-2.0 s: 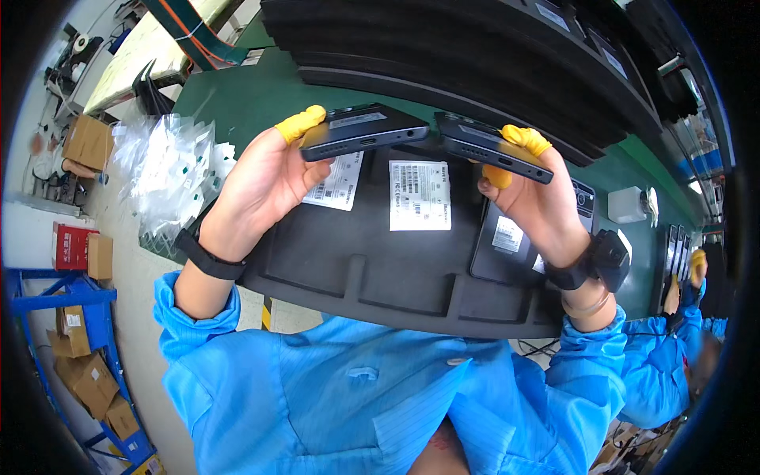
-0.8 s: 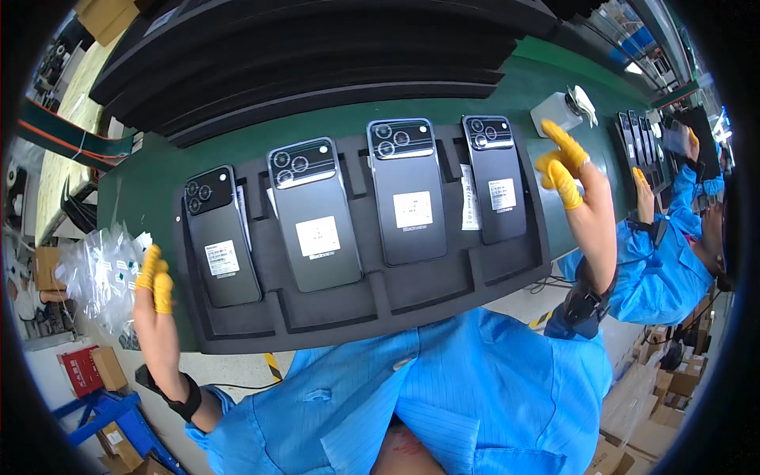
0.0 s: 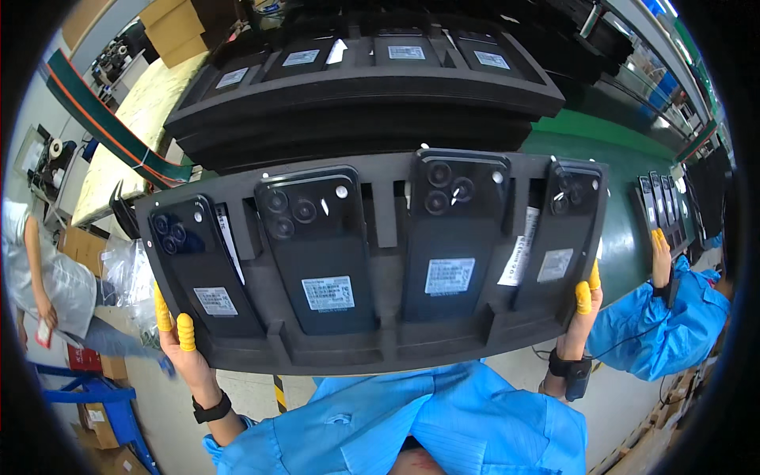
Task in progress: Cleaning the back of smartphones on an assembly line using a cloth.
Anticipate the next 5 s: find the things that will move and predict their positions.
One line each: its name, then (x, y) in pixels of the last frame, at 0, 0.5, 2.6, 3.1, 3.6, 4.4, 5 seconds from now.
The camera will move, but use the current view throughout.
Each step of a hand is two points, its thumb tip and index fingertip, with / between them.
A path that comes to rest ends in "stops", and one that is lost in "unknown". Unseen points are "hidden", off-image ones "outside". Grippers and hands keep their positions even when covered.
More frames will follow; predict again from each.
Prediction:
dark smartphone: (204, 271) (182, 263) (213, 64) stops
dark smartphone: (318, 253) (303, 253) (295, 39) stops
black foam tray: (378, 261) (363, 228) (389, 50) (346, 42) stops
left hand: (185, 315)/(164, 291) (135, 286)/(125, 252) unknown
right hand: (576, 284)/(581, 257) (622, 273)/(611, 212) (539, 70)/(529, 56) (522, 50)/(525, 58) (445, 221)/(428, 236) (461, 255)/(434, 264) (485, 239)/(454, 248)

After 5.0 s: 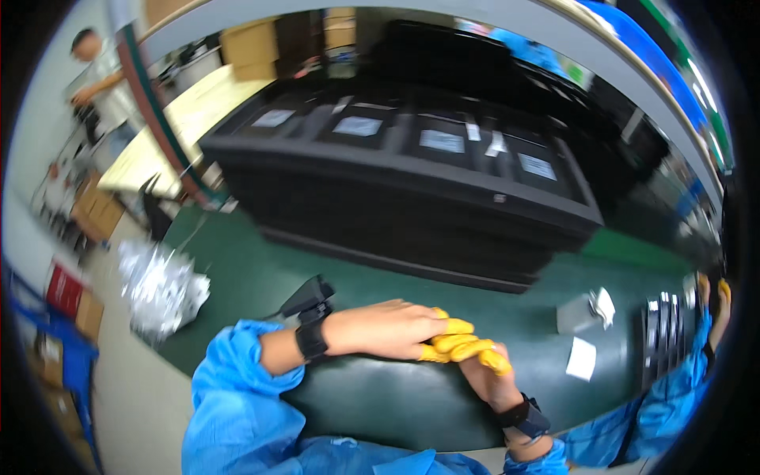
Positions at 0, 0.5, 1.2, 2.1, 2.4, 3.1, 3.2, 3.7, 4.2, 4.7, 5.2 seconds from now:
dark smartphone: (277, 115) (277, 115) (277, 115) (277, 115) (277, 115) (277, 115) (277, 115) (334, 115) (395, 120) (503, 139) (497, 137)
dark smartphone: (360, 122) (360, 122) (360, 122) (360, 122) (360, 122) (360, 122) (360, 122) (433, 130) (498, 142) (566, 164) (565, 161)
black foam tray: (401, 137) (401, 137) (401, 137) (401, 137) (401, 137) (401, 137) (401, 137) (467, 145) (532, 158) (578, 180) (572, 175)
stack of black foam trays: (398, 208) (398, 208) (398, 208) (398, 208) (398, 208) (398, 208) (407, 209) (446, 212) (492, 217) (529, 225) (534, 227)
plastic solvent dispenser bottle: (577, 315) (577, 315) (577, 315) (577, 315) (577, 315) (570, 314) (571, 311) (573, 330) (576, 330) stops
crumpled white cloth: (604, 306) (604, 306) (604, 306) (604, 306) (604, 306) (595, 307) (595, 304) (598, 325) (601, 325) stops
left hand: (437, 353)/(464, 325) (427, 344)/(439, 330) (412, 349)/(429, 337) (267, 196)/(268, 133) (176, 153)/(180, 147) unknown
right hand: (483, 351)/(452, 353) (492, 351)/(459, 353) (467, 360)/(442, 351) (454, 364)/(428, 358) (476, 353)/(479, 335) (558, 327)/(584, 318) (559, 325)/(580, 313) (558, 350)/(577, 336) (556, 349)/(573, 336) (559, 369)/(586, 355) (529, 402)/(526, 409)

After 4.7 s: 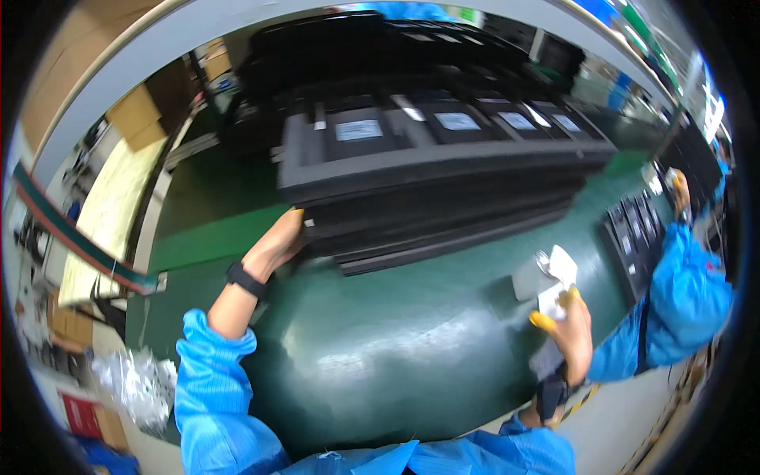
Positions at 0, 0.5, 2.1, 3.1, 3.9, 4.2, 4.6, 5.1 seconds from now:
stack of black foam trays: (445, 190) (453, 206) stops
black foam tray: hidden (264, 115) (166, 174) (228, 396) (374, 399) stops
dark smartphone: hidden hidden hidden (133, 450) (272, 427) stops
dark smartphone: hidden hidden hidden (204, 423) (343, 406) (344, 407) (343, 409) (331, 389)
dark smartphone: hidden hidden hidden (262, 377) (421, 389) (421, 385) (422, 391) (417, 384)
dark smartphone: hidden hidden hidden (330, 350) (478, 339) stops
clear protective films: hidden hidden hidden hidden (344, 410) (344, 413) (344, 413) (333, 395)
left hand: (309, 198)/(327, 200) (215, 139)/(209, 143) (109, 203)/(118, 197) outside (214, 413)/(208, 391) (315, 362)/(312, 348) (317, 362)/(312, 353) (299, 333)/(298, 326)
right hand: (538, 321)/(563, 297) (519, 362)/(519, 370) (504, 354)/(505, 358) (420, 370)/(431, 339) (509, 353)/(515, 333) (404, 345)/(413, 331) (416, 341)/(420, 331) (412, 350)/(409, 312)

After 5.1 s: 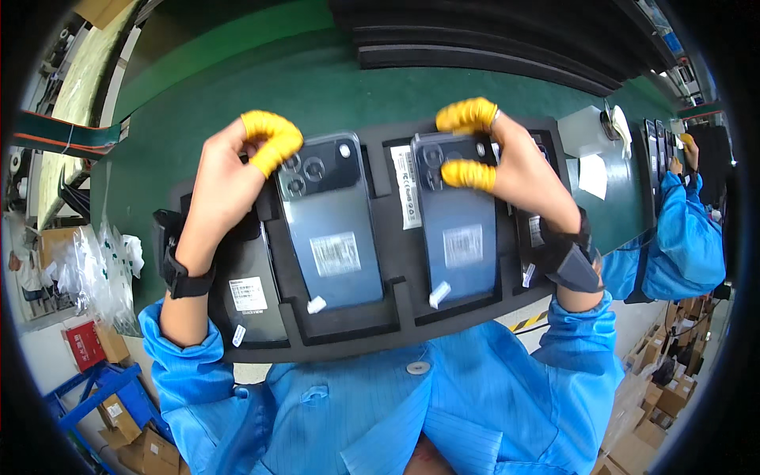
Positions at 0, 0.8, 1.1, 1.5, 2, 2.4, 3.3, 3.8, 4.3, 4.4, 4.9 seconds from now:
dark smartphone: (247, 285) (241, 270) (229, 251) (224, 204) stops
dark smartphone: (330, 223) (320, 207) (320, 207) (320, 207) (314, 202) (320, 202) (320, 202) (319, 198) (313, 202) (315, 204) (317, 175)
dark smartphone: (457, 217) (444, 189) stops
dark smartphone: (534, 232) (541, 213) (547, 184) (533, 168) stops
clear protective films: (332, 232) (319, 216) (319, 216) (319, 216) (319, 216) (318, 212) (319, 214) (318, 209) (314, 203) (318, 202) (559, 74)
left hand: (288, 142)/(288, 134) (217, 205)/(219, 188) (204, 175)/(204, 154) (320, 296)/(311, 260) (309, 296)/(291, 280) (307, 303)/(300, 287) (302, 295)/(299, 284) (295, 290)/(290, 285) (293, 282)/(285, 268) (304, 308)/(295, 286) (377, 284)/(360, 271)
right hand: (446, 171)/(445, 119) (529, 153)/(530, 136) (542, 129)/(543, 102) (421, 198)/(401, 154) (357, 283)/(340, 253) (361, 283)/(329, 247) (368, 277)/(334, 244) (364, 272)/(335, 246) (347, 262)/(339, 240) (343, 247)/(336, 227) (529, 117)/(537, 88)

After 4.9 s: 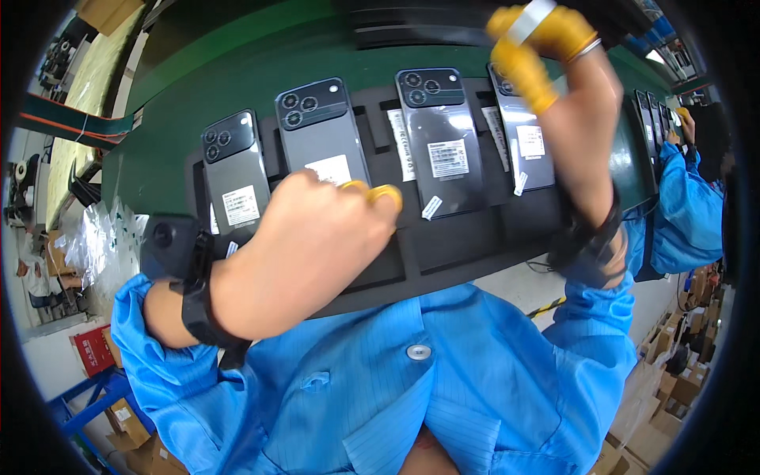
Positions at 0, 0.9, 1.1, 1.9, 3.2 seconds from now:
dark smartphone: (236, 178) (236, 178) (236, 178) (236, 178) (255, 177)
clear protective films: (522, 24) (565, 54) (546, 101) (573, 76) (234, 148)
left hand: (380, 236)/(363, 220) (438, 247)/(433, 221) (506, 221)/(499, 200) (519, 220)/(512, 191) (236, 281)/(222, 245)
right hand: (503, 63)/(503, 35) (600, 76)/(604, 67) (565, 136)/(572, 122) (605, 99)/(602, 84) (269, 218)/(262, 203)

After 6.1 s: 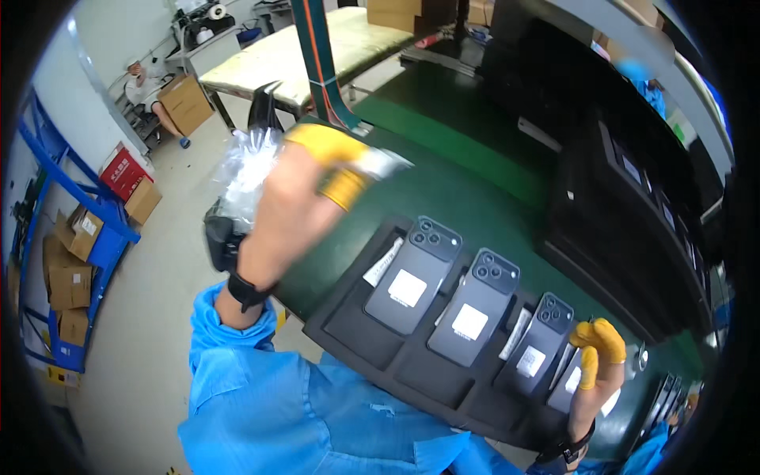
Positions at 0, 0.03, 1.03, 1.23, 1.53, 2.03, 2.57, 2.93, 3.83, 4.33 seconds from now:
crumpled white cloth: (380, 163) (330, 138) hidden hidden hidden hidden hidden hidden hidden hidden
left hand: (368, 214)/(374, 192) (314, 175)/(315, 157) unknown
right hand: (577, 350)/(590, 327) (584, 345)/(595, 322) (552, 324)/(563, 309) (545, 328)/(557, 311) (537, 331)/(549, 313) stops

